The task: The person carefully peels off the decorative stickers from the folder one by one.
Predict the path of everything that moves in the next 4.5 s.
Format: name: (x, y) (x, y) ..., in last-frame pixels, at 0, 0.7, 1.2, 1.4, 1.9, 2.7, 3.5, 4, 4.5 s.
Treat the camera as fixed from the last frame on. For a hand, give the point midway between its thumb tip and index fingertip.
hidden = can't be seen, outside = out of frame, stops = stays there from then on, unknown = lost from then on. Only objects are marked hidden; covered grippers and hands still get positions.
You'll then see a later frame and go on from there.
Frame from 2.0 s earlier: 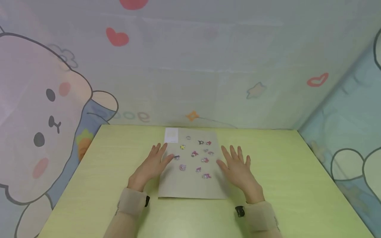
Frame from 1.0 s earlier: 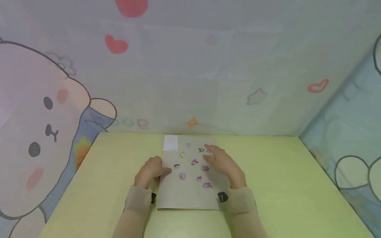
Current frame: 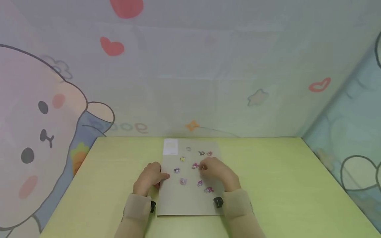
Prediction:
small purple-pink cartoon sticker: (200, 183) (200, 183) (199, 185) (199, 185) (199, 185) (199, 186) (199, 180) (221, 157) (252, 162)
right hand: (205, 166) (207, 176) (207, 179) (207, 178) (207, 178) (206, 179) (206, 171) (225, 154) (253, 158)

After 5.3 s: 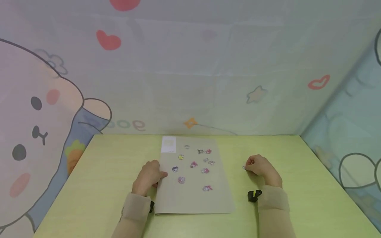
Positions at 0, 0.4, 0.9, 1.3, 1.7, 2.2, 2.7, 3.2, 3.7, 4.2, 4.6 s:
round pale pink cartoon sticker: (182, 180) (182, 180) (182, 180) (182, 180) (182, 180) (182, 180) (181, 180) (180, 180) (180, 180) (184, 175) (207, 158)
right hand: (247, 165) (249, 166) (251, 160) (232, 154) (197, 164) (186, 171) (182, 178) (184, 178) (187, 177) (194, 172) (213, 154)

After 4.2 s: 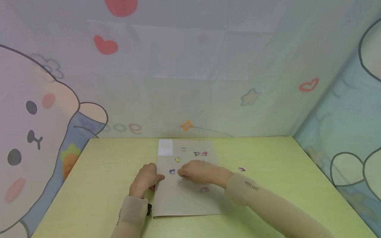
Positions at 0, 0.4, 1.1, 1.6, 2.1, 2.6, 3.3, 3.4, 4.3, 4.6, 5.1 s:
round pale pink cartoon sticker: (181, 177) (203, 159) (242, 152) (250, 157) (252, 159) stops
right hand: (191, 173) (210, 156) (242, 149) (252, 152) (252, 155) (251, 155) (255, 152) (253, 150) (214, 152) (211, 154) (211, 159)

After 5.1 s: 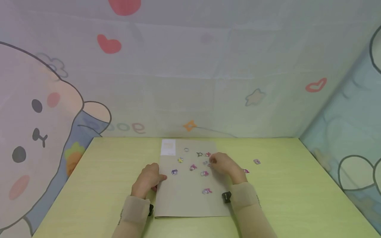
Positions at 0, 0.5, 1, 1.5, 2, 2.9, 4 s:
white and lilac cartoon sticker: (210, 165) (210, 165) (210, 166) (210, 165) (211, 164) (259, 166) (265, 174)
right hand: (214, 159) (215, 162) (214, 161) (214, 161) (216, 159) (259, 162) (267, 168)

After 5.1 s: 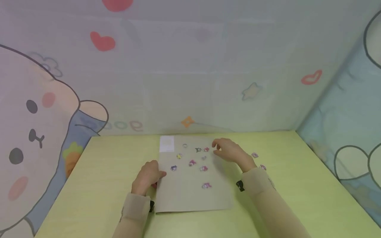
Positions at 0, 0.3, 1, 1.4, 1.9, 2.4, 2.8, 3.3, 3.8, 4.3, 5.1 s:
red-hooded cartoon sticker: (206, 149) (206, 149) (205, 151) (205, 151) (205, 151) (205, 151) (205, 151) (206, 151) (206, 150) (222, 140) (263, 150)
right hand: (217, 147) (210, 145) (212, 147) (211, 147) (212, 147) (212, 148) (211, 147) (211, 147) (211, 146) (225, 138) (263, 148)

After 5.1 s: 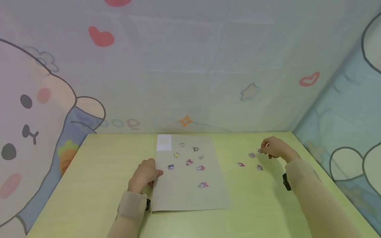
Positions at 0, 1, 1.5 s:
red-hooded cartoon sticker: (260, 150) (264, 161) hidden
right hand: (260, 148) (267, 154) (240, 145)

